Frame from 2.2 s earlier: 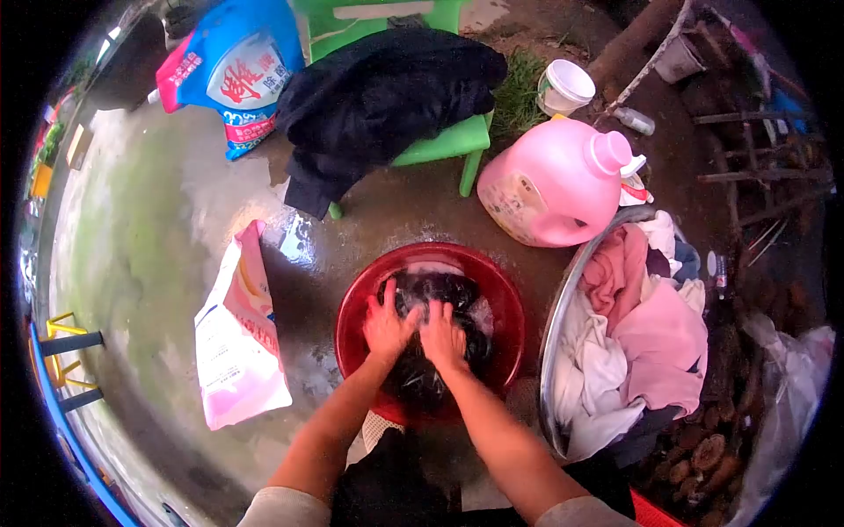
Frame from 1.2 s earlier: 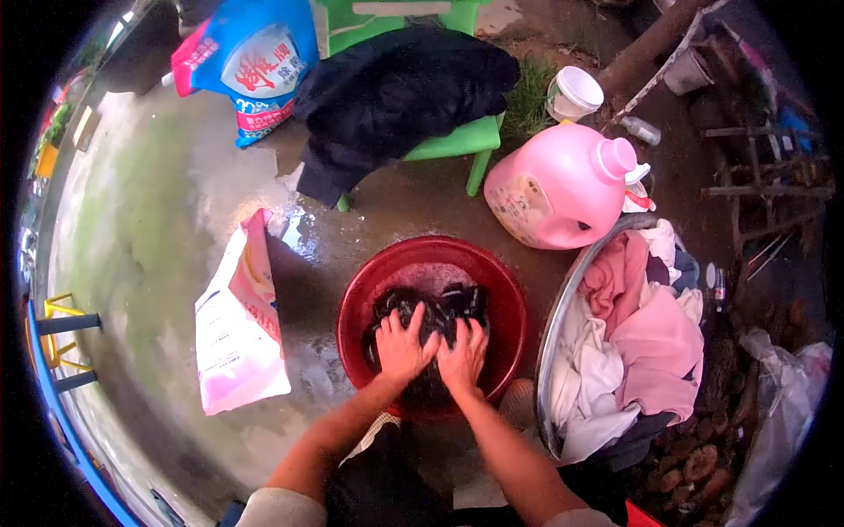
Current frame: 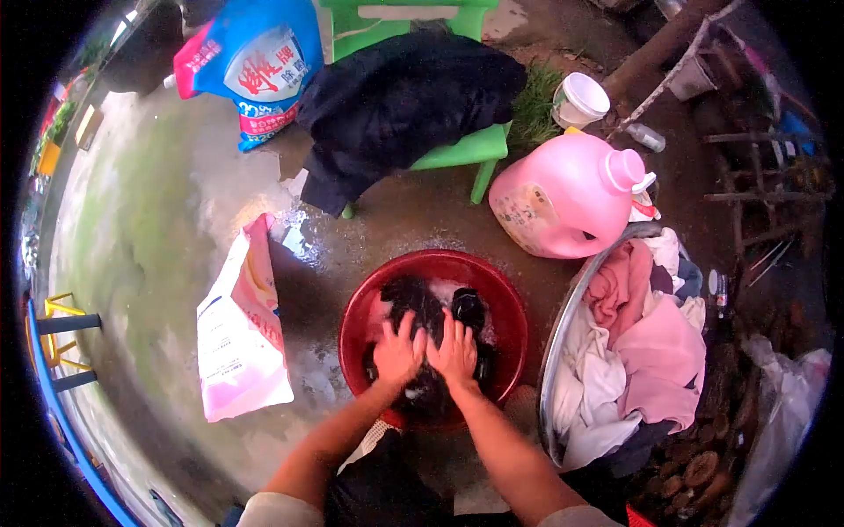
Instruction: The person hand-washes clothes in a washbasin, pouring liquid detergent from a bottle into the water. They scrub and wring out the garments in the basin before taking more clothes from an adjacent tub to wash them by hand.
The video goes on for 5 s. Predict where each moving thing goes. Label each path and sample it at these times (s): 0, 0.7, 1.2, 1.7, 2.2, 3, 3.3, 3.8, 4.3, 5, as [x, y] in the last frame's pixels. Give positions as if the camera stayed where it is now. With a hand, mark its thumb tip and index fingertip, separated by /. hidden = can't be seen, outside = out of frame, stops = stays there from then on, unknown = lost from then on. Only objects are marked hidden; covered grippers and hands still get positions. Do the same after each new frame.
wet black garment: [429, 337] [436, 326] [431, 352] [439, 341] [445, 354] [432, 349] [431, 351] [431, 339] [436, 356] [428, 342]
left hand: [424, 338]/[414, 317] [482, 386]/[476, 379] [427, 340]/[421, 334] [418, 318]/[406, 320] [439, 334]/[412, 303] [416, 303]/[392, 294] [421, 319]/[426, 315] [431, 357]/[424, 329] [430, 295]/[423, 299] [437, 355]/[427, 338]
right hand: [424, 337]/[448, 308] [497, 294]/[497, 284] [446, 335]/[457, 328] [485, 319]/[486, 316] [431, 376]/[443, 381] [422, 287]/[426, 287] [449, 314]/[439, 308] [429, 357]/[441, 337] [439, 308]/[444, 308] [444, 340]/[454, 324]

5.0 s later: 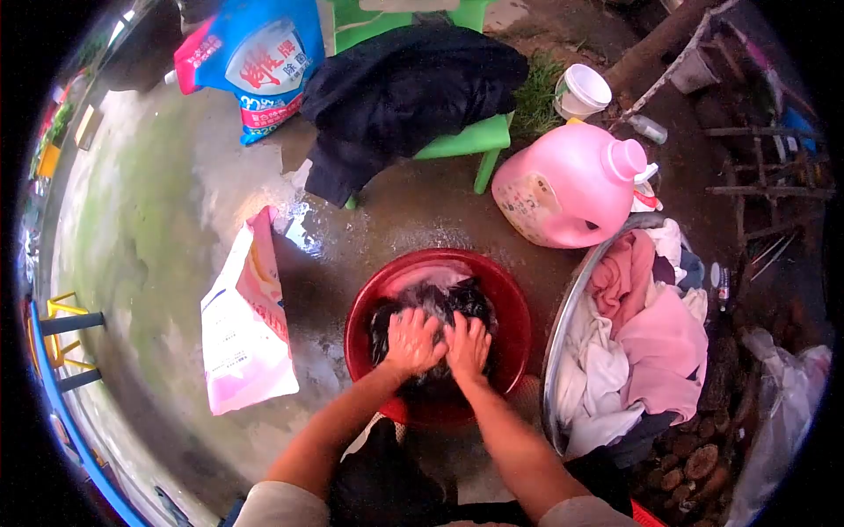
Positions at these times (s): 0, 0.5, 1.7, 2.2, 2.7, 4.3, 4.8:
left hand: [441, 345]/[431, 328] [447, 296]/[442, 295] [454, 367]/[456, 349] [421, 337]/[411, 327] [401, 309]/[386, 293] [470, 382]/[455, 368] [432, 304]/[423, 285]
right hand: [448, 330]/[457, 313] [464, 292]/[460, 291] [493, 286]/[476, 290] [427, 351]/[429, 338] [468, 300]/[483, 285] [464, 330]/[474, 302] [458, 324]/[451, 309]

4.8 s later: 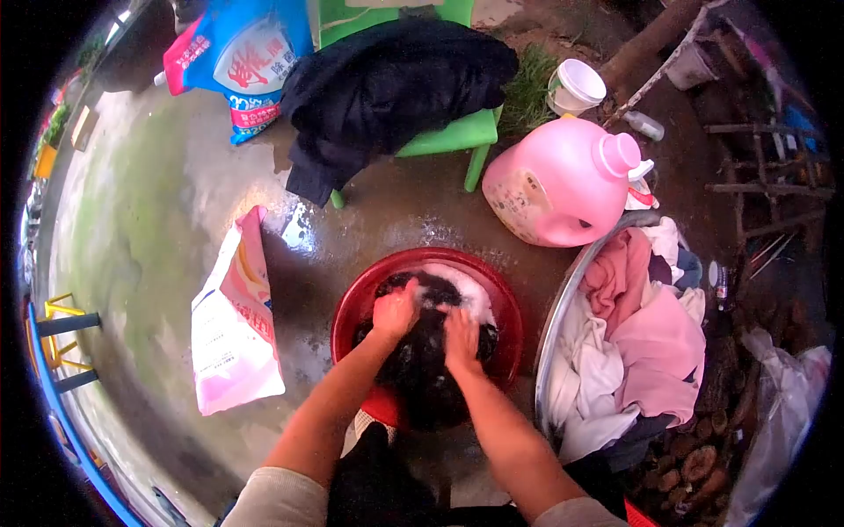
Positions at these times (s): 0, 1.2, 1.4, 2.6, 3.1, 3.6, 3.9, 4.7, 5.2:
wet black garment: [426, 349] [433, 456] [460, 487] [441, 469] [456, 503] [476, 505] [494, 488] outside outside
left hand: [421, 304]/[413, 284] [374, 483]/[366, 462] [394, 473]/[388, 437] [381, 456]/[373, 439] [443, 494]/[436, 460] [422, 481]/[404, 460] [384, 441]/[378, 427] outside [381, 472]/[340, 430]
right hand: [448, 325]/[441, 309] [481, 419]/[492, 406] [492, 496]/[503, 486] [485, 472]/[506, 448] [501, 510]/[538, 517] [565, 513]/outside outside [472, 506]/[479, 459] outside

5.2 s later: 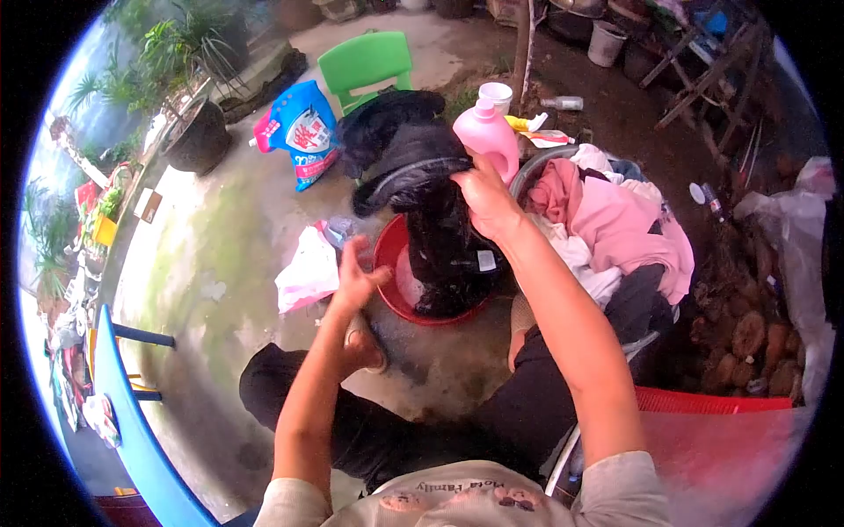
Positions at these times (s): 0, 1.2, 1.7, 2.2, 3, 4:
wet black garment: [435, 224] [431, 271] [435, 263] [433, 262] stops
left hand: [389, 272]/[366, 238] [402, 278]/[402, 265] [427, 251]/[419, 247] [410, 245]/[394, 245] [431, 271]/[421, 270] [432, 260]/[420, 248]
right hand: [441, 163]/[425, 151] [459, 251]/[473, 236] [440, 246]/[447, 239] [454, 247]/[477, 245] [440, 271]/[444, 257] [435, 278]/[440, 262]

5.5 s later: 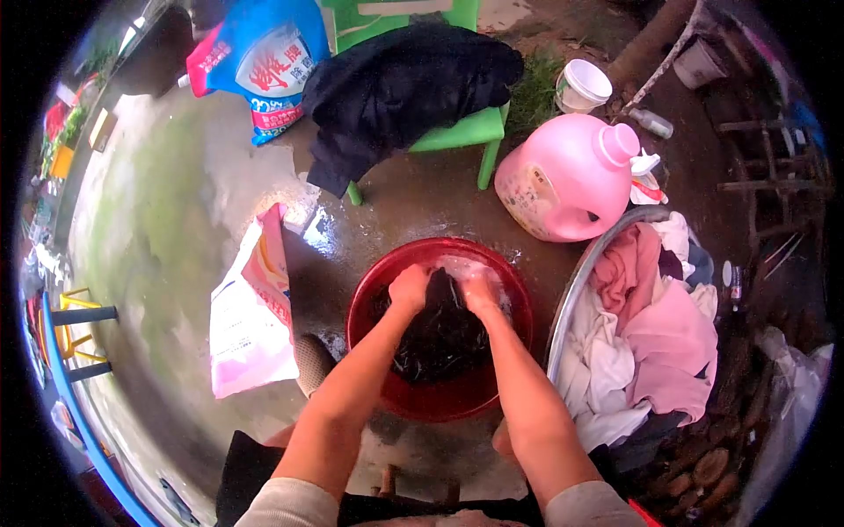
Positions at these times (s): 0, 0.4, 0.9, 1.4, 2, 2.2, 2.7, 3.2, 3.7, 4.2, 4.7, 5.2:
wet black garment: [438, 332] [437, 327] [443, 340] [439, 318] [442, 336] [443, 333] [457, 485] [435, 479] [459, 487] [493, 459] [504, 471] outside
left hand: [428, 265]/[420, 274] [433, 342]/[415, 325] [438, 269]/[427, 277] [427, 325]/[415, 306] [444, 273]/[429, 269] [403, 298]/[397, 288] [437, 443]/[402, 393] [380, 488]/[372, 465] outside [370, 392]/[374, 368] [301, 352]/[292, 343] [467, 433]/[473, 402]
right hand: [459, 273]/[454, 272] [451, 341]/[474, 321] [465, 293]/[473, 297] [429, 350]/[440, 332] [466, 289]/[472, 293] [480, 296]/[478, 304] outside [532, 430]/[513, 407] [532, 411]/[530, 370] [655, 461]/[674, 428] unknown

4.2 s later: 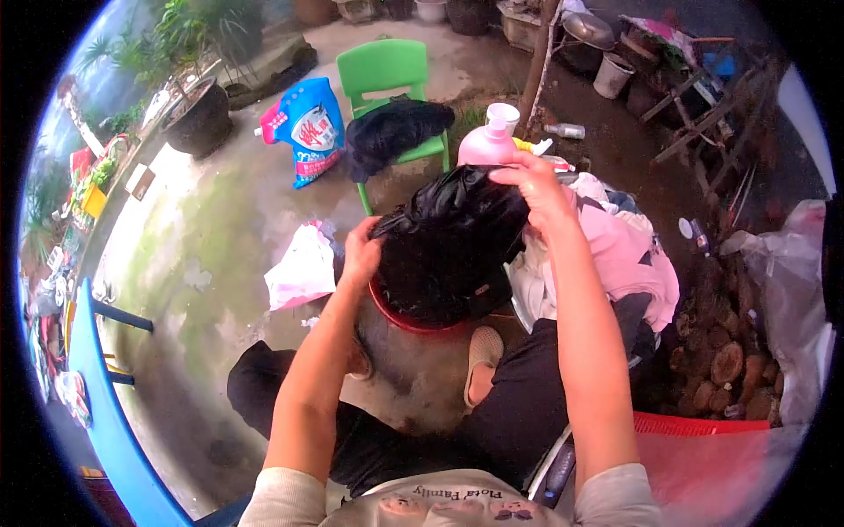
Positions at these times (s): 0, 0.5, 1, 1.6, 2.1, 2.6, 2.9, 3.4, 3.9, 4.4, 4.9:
wet black garment: [446, 244] [453, 247] [463, 187] [429, 262] [429, 274] [435, 265] [432, 263] [427, 281] [430, 260] [428, 285] [428, 262]
left hand: [383, 236]/[385, 221] [339, 271]/[333, 269] [427, 223]/[430, 219] [420, 281]/[417, 266] [429, 263]/[418, 259] [422, 238]/[431, 245] [426, 243]/[416, 241] [418, 261]/[412, 265] [429, 265]/[416, 262] [415, 267]/[406, 272] [419, 263]/[406, 260]
right hand: [495, 174]/[495, 162] [529, 120]/[534, 108] [501, 60]/[499, 44] [466, 282]/[472, 266] [440, 282]/[445, 264] [452, 245]/[443, 254] [428, 283]/[430, 265] [431, 278]/[438, 251] [437, 276]/[436, 261] [424, 260]/[427, 257] [420, 278]/[418, 264]

